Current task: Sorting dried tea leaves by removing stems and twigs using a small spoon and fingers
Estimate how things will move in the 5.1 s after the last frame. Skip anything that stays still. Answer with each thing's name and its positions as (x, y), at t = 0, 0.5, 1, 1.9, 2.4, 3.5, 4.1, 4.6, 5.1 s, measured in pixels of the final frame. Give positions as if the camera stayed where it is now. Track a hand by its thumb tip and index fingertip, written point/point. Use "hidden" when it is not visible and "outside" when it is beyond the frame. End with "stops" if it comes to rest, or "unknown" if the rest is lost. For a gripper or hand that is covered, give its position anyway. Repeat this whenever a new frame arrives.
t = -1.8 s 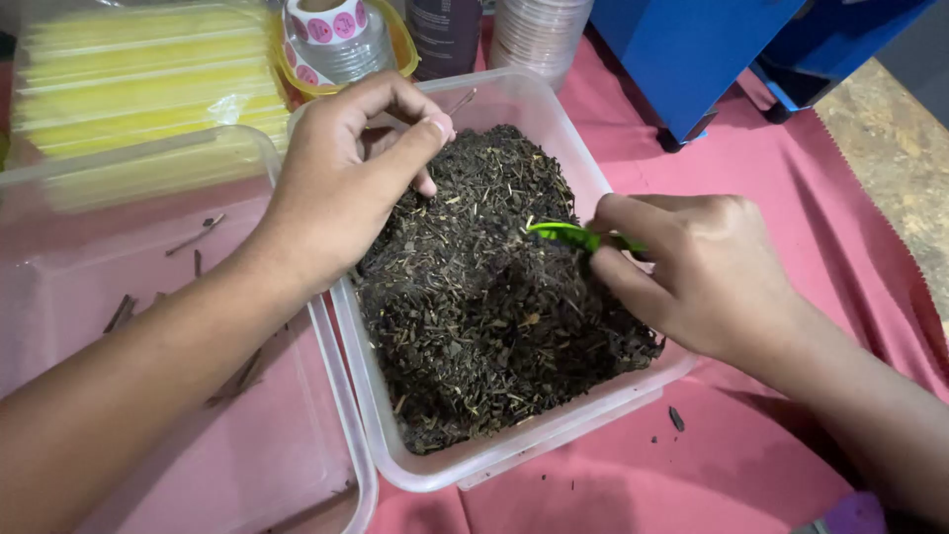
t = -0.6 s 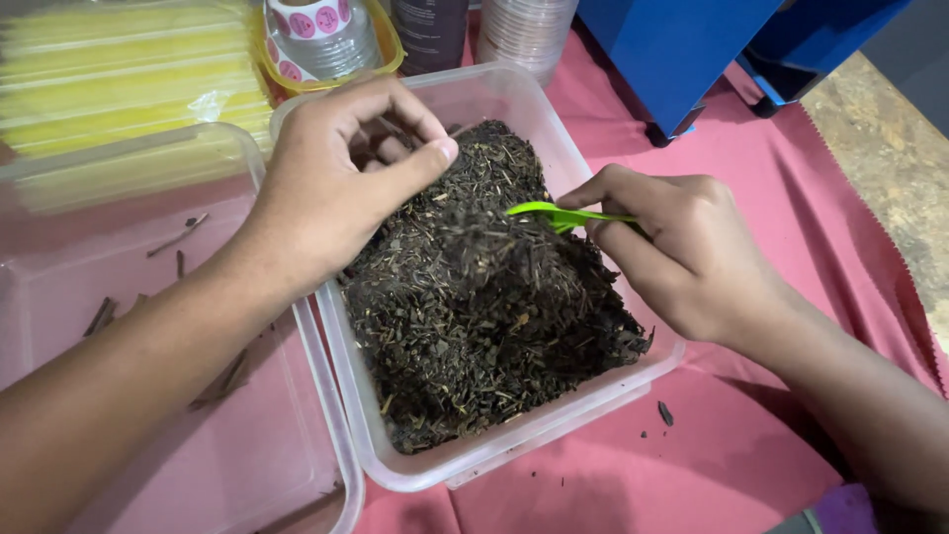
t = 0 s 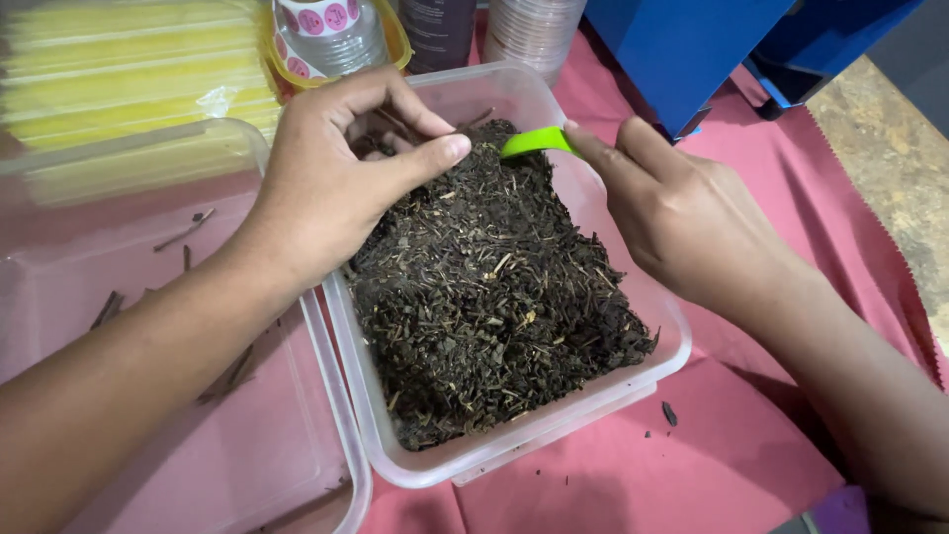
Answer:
green plastic spoon: (558, 139) (569, 125) (559, 157) (557, 162) (568, 188) (559, 168) (575, 211) (548, 204) (565, 181)
thin brown tea stem: (476, 120) (475, 111) (474, 122) (475, 121) (475, 126) (426, 75) (439, 87) (422, 70) (428, 74)
left hand: (470, 145)/(441, 145) (467, 144)/(449, 144) (468, 145)/(446, 152) (466, 142)/(443, 156) (465, 145)/(443, 159) (418, 99)/(405, 117) (430, 108)/(417, 133) (413, 101)/(414, 116) (418, 101)/(412, 121)
right hand: (620, 181)/(575, 131) (638, 165)/(589, 114) (606, 185)/(564, 140) (592, 192)/(571, 158) (609, 207)/(606, 200) (607, 168)/(598, 166) (597, 193)/(591, 215) (614, 200)/(584, 187) (597, 171)/(604, 184)

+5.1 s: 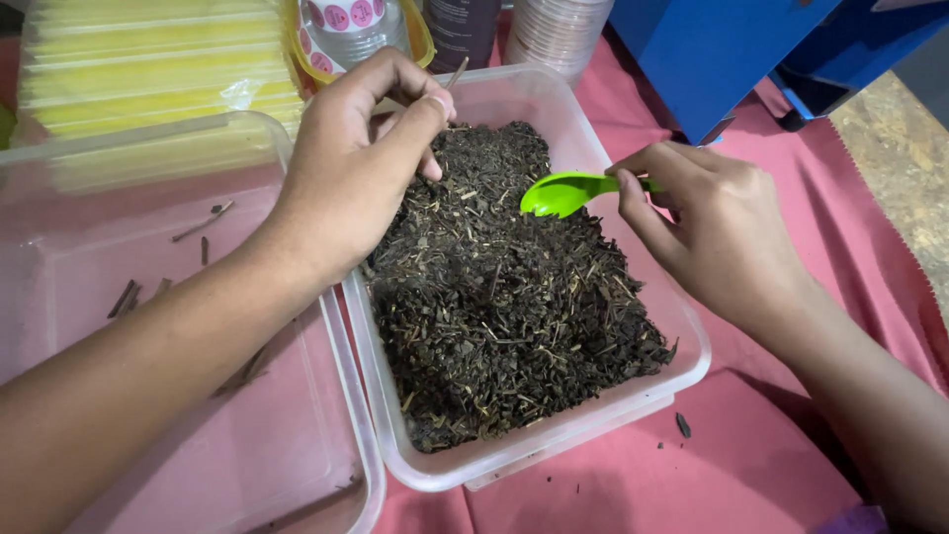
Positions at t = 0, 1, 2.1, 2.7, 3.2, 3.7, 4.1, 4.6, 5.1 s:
green plastic spoon: (587, 185) (570, 203) (591, 192) (575, 215) (567, 214) (584, 211) (579, 220) (581, 212) (589, 179)
thin brown tea stem: (457, 73) (461, 79) (461, 86) (466, 86) (464, 87) (467, 91) stops
left hand: (445, 100)/(438, 120) (449, 102)/(438, 126) (448, 108)/(442, 130) (453, 109)/(453, 131) (448, 112)/(448, 129) (455, 111)/(454, 136) stops
right hand: (621, 176)/(627, 189) (607, 202)/(595, 189) (628, 176)/(621, 183) (602, 213)/(594, 200) (624, 222)/(610, 200) (604, 198)/(619, 204) (593, 212)/(590, 214) (635, 204)/(614, 188) (616, 162)/(647, 194)

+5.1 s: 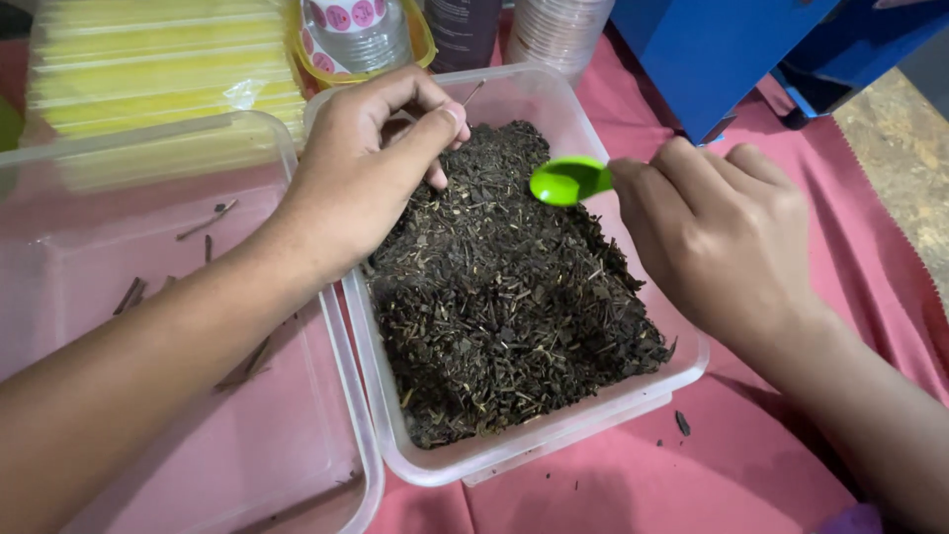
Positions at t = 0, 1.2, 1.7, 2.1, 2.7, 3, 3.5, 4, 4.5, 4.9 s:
green plastic spoon: (590, 179) (569, 205) (576, 197) (554, 224) (556, 222) (573, 276) (554, 240) (568, 179) (551, 266) (526, 316)
thin brown tea stem: (472, 95) (456, 78) (464, 86) (465, 86) (468, 89) (467, 89) (466, 88) (466, 89) (464, 85) (456, 83)
left hand: (454, 116)/(457, 136) (444, 103)/(440, 128) (452, 105)/(448, 134) (453, 105)/(450, 132) (455, 108)/(454, 137) (454, 105)/(453, 135) (455, 108)/(454, 135) (452, 109)/(451, 136) (454, 106)/(450, 131) (445, 105)/(445, 124)
right hand: (616, 163)/(647, 194) (596, 183)/(634, 232) (601, 200)/(606, 190) (616, 219)/(582, 212) (580, 222)/(608, 243) (640, 273)/(623, 261) (580, 236)/(607, 227) (597, 195)/(621, 178) (622, 246)/(565, 238) (594, 309)/(531, 278)

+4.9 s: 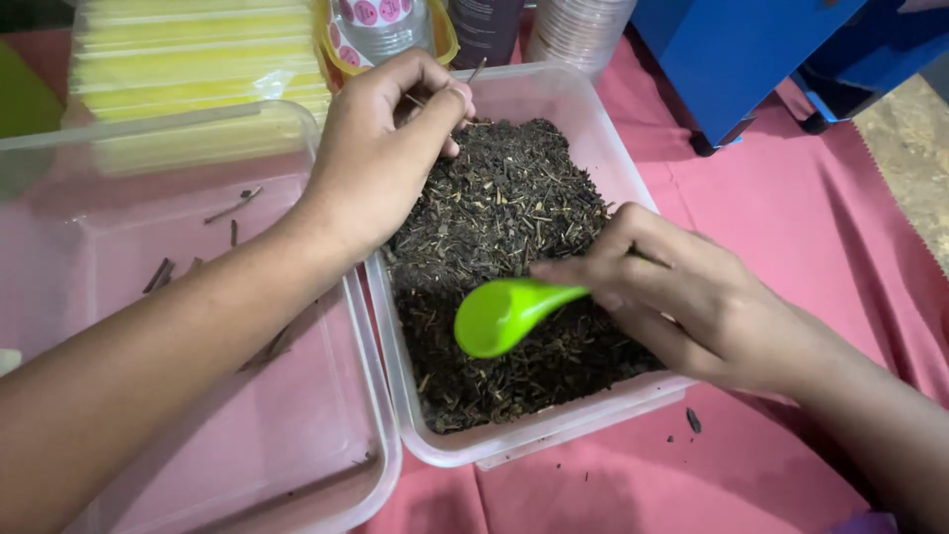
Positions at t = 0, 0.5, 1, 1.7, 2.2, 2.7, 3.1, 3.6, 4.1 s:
green plastic spoon: (537, 301) (528, 302) (571, 203) (559, 239) (531, 302) (528, 270) (595, 189) (537, 286) (590, 190)
left hand: (463, 94)/(462, 113) (464, 99)/(460, 125) (450, 100)/(458, 123) (456, 102)/(461, 130) (458, 101)/(462, 127) (465, 104)/(470, 130) stops
right hand: (604, 296)/(543, 264) (564, 312)/(566, 297) (619, 223)/(608, 194) (582, 268)/(584, 241) (568, 326)/(568, 300) (582, 290)/(561, 283) (626, 224)/(640, 206) (573, 298)/(588, 296) (623, 219)/(624, 203)

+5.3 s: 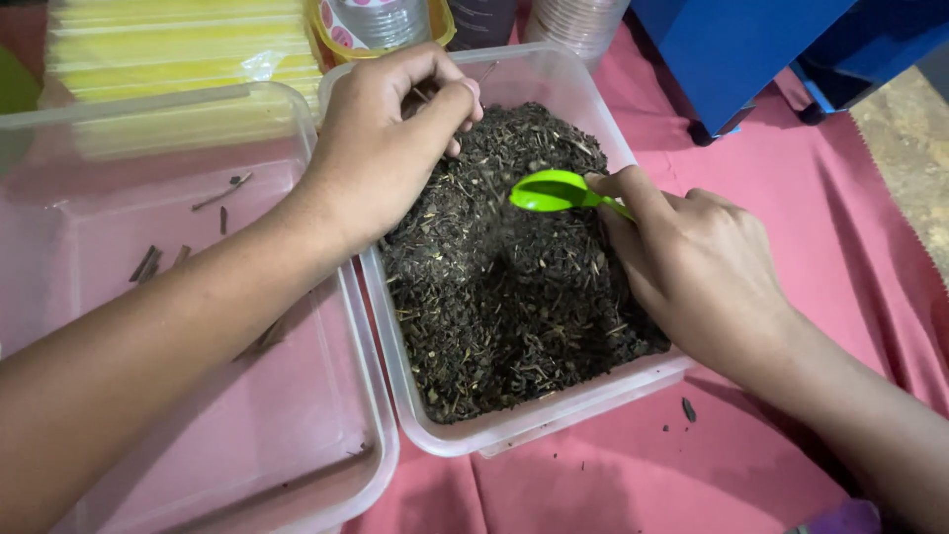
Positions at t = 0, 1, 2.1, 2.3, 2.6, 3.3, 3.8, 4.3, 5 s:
green plastic spoon: (575, 193) (530, 227) (536, 228) (568, 189) (585, 175) (575, 191) (595, 151) (555, 211) (597, 118)
right hand: (609, 217)/(605, 179) (580, 243)/(556, 224) (584, 245)/(580, 249) (610, 211)/(596, 186) (619, 196)/(613, 175) (612, 212)/(603, 191) (642, 199)/(625, 165) (625, 237)/(578, 208) (647, 190)/(615, 134)

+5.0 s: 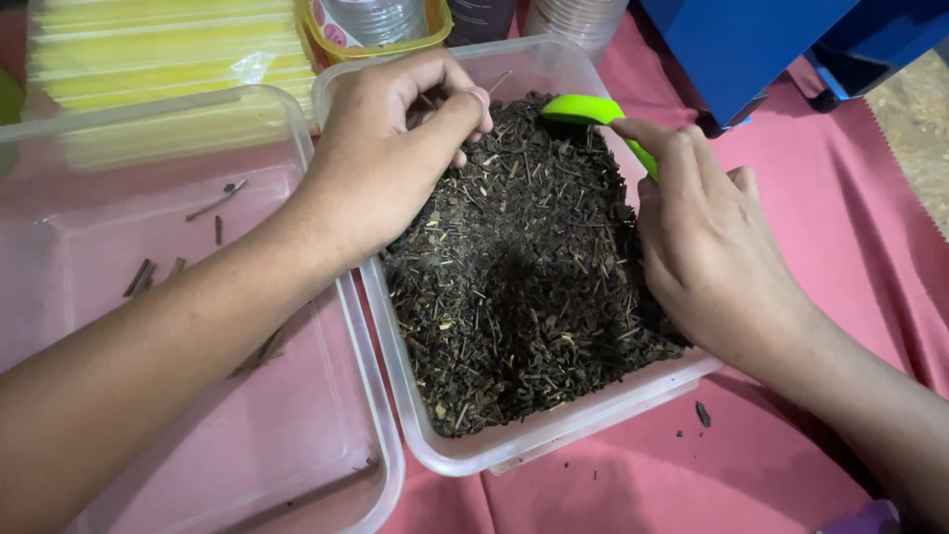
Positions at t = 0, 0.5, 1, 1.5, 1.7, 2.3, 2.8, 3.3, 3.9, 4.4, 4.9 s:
green plastic spoon: (605, 116) (586, 164) (579, 184) (570, 192) (579, 193) (579, 191) (581, 193) (584, 199) (576, 219) stops
thin brown tea stem: (500, 82) (508, 92) (554, 185) (566, 222) (560, 224) (576, 225) (586, 223) (576, 239) (405, 308) (137, 365) hidden
left hand: (477, 101)/(480, 129) (491, 114)/(480, 126) (539, 199)/(507, 181) (536, 217)/(507, 211) (537, 220)/(515, 217) (564, 234)/(529, 224) (578, 233)/(542, 223) (566, 261)/(544, 236) (386, 312)/(327, 292) (109, 398)/(56, 383) (103, 372)/(32, 380)
right hand: (658, 190)/(623, 132) (660, 203)/(618, 145) (619, 208)/(629, 158) (586, 229)/(597, 210) (584, 234)/(587, 231) (606, 222)/(613, 225) (612, 221)/(614, 226) (599, 242)/(605, 239) (424, 310)/(471, 306) (161, 375)/(178, 326) (157, 310)/(178, 275)

